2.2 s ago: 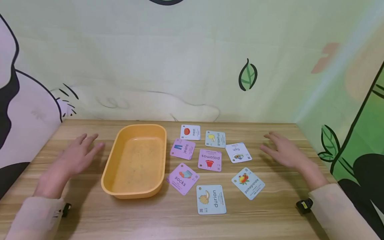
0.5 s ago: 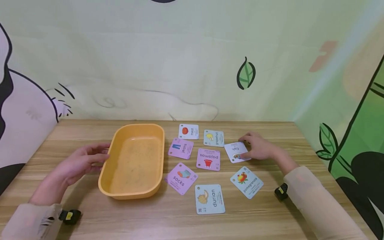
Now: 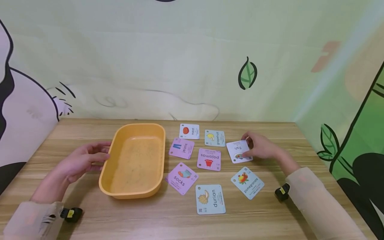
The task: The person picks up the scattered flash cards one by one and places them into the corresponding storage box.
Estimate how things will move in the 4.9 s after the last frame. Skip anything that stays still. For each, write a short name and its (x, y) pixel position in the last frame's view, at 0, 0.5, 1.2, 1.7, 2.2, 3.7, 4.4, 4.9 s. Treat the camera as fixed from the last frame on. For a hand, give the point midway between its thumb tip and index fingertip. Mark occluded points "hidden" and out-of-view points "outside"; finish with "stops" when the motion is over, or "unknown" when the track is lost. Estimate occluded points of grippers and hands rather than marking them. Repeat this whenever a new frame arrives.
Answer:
white fish flash card: (239, 151) (239, 151) (238, 148) (229, 143) (210, 144) (156, 155) (146, 166) (146, 166)
right hand: (236, 146) (236, 142) (237, 138) (230, 134) (213, 135) (166, 144) (161, 147) (175, 142)

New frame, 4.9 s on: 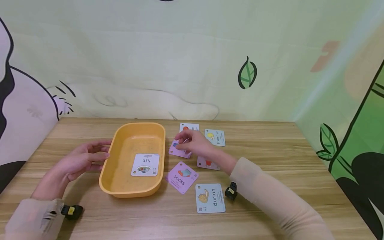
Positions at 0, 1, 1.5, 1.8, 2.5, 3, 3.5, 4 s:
right hand: (175, 142) (205, 135) (212, 133) (213, 135) (213, 132) (215, 130) stops

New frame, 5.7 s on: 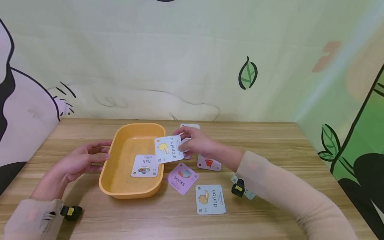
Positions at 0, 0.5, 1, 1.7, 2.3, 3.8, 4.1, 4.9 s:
light blue grapefruit flash card: (169, 149) (157, 149) (153, 150) (147, 162) stops
right hand: (175, 141) (165, 142) (161, 143) (168, 140) (181, 147) (207, 155) stops

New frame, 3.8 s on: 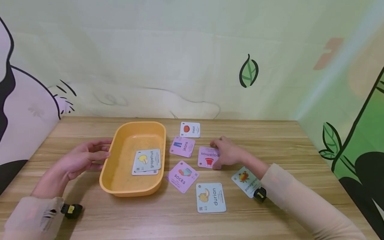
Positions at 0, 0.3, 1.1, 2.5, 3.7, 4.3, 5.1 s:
purple pajamas flash card: (209, 158) (210, 158) (208, 158) (204, 145) (187, 143) (166, 145) (154, 142)
right hand: (208, 153) (207, 154) (206, 153) (207, 138) (191, 135) (172, 137) (162, 133)

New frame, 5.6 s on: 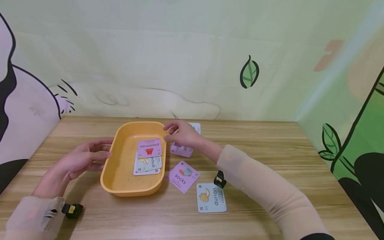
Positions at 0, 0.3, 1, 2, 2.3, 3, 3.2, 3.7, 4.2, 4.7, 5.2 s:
light blue pomegranate flash card: (250, 185) (250, 185) (250, 185) (250, 185) (250, 185) (250, 182) (251, 181) (247, 177) (236, 160) (217, 148) (197, 144)
right hand: (165, 134) (173, 136) (196, 145) (230, 163) (236, 169) (243, 174) (243, 173) (238, 165) (233, 149) (218, 140) (200, 136)

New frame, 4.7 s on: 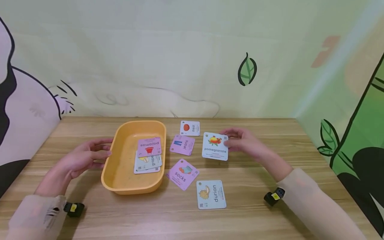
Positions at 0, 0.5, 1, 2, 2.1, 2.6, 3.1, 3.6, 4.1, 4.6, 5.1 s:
light blue pomegranate flash card: (215, 146) (196, 142) (188, 142) (158, 147) (155, 149) (148, 157) (145, 169) stops
right hand: (217, 138) (199, 134) (192, 133) (164, 137) (161, 138) (153, 144) (152, 148) (155, 144) (171, 145) (188, 161) (198, 175)

